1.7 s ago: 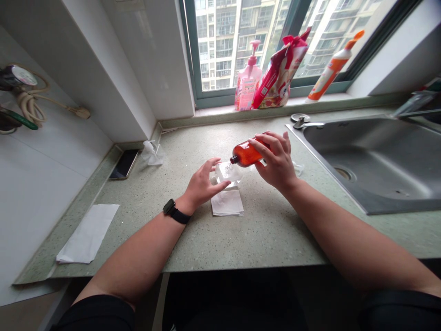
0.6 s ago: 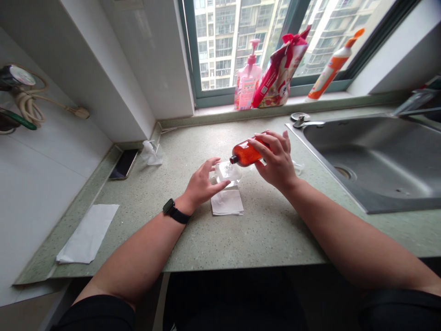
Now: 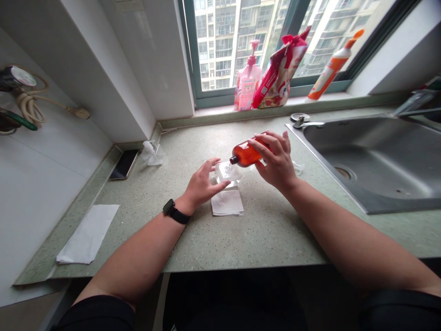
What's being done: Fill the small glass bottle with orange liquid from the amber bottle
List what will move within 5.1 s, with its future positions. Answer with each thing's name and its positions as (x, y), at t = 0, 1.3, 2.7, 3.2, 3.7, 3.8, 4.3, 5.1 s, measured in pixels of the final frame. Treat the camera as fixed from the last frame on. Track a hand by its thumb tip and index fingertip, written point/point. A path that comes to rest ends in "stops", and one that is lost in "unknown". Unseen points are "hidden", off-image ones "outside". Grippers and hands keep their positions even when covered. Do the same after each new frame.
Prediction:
amber bottle: (249, 154) (249, 153) (251, 153) (250, 153) (256, 146) (258, 145) (261, 145) (256, 144)
small clear square bottle: (227, 174) (227, 174) (228, 174) (228, 174) (227, 174) (227, 174) (228, 174) (215, 160)
left hand: (230, 184)/(221, 160) (230, 184)/(221, 161) (229, 184)/(222, 161) (229, 184)/(221, 161) (229, 184)/(221, 161) (228, 184)/(221, 161) (228, 184)/(220, 161) (217, 170)/(201, 150)
right hand: (255, 157)/(248, 141) (255, 157)/(247, 141) (255, 159)/(247, 140) (252, 160)/(248, 138) (247, 161)/(257, 135) (248, 159)/(260, 134) (251, 154)/(264, 138) (277, 139)/(292, 118)

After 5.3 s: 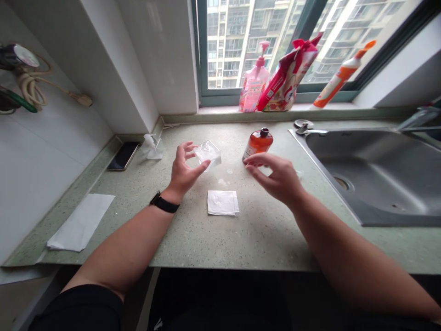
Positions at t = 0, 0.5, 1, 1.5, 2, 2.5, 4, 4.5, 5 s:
small clear square bottle: (207, 154) (206, 157) (209, 158) (213, 162) (226, 172) (225, 172) (226, 172) (225, 177) (224, 175)
folded white tissue: (223, 202) (223, 202) (225, 207) (249, 148) (235, 162) (231, 163) (232, 160) (229, 168) (230, 165)
left hand: (210, 163)/(193, 144) (208, 162)/(193, 146) (212, 166)/(196, 147) (216, 171)/(203, 149) (227, 185)/(219, 157) (228, 186)/(220, 158) (229, 187)/(218, 154) stops
right hand: (249, 168)/(247, 165) (233, 194)/(233, 196) (231, 194)/(231, 196) (252, 158)/(253, 154) (245, 170)/(237, 165) (240, 174)/(228, 164) (246, 168)/(233, 163) (241, 173)/(227, 174) (242, 173)/(227, 171)

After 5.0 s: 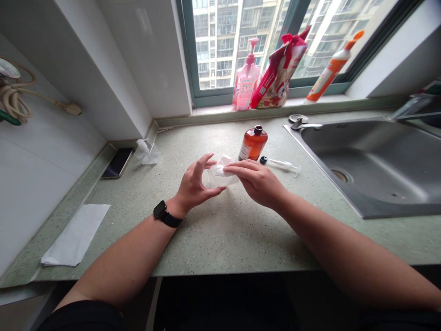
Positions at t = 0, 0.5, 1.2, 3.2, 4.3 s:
small clear square bottle: (220, 177) (218, 173) (203, 160) (212, 166) (217, 171)
folded white tissue: (225, 166) (226, 164) (228, 190) (228, 222) (228, 222)
white pump head with tube: (285, 165) (285, 165) (285, 165) hidden (251, 159)
left hand: (226, 190)/(214, 155) (225, 186)/(211, 153) (209, 169)/(187, 143) (215, 176)/(198, 148) (222, 184)/(208, 153)
right hand: (238, 173)/(222, 172) (237, 174)/(224, 166) (228, 186)/(224, 189) unknown

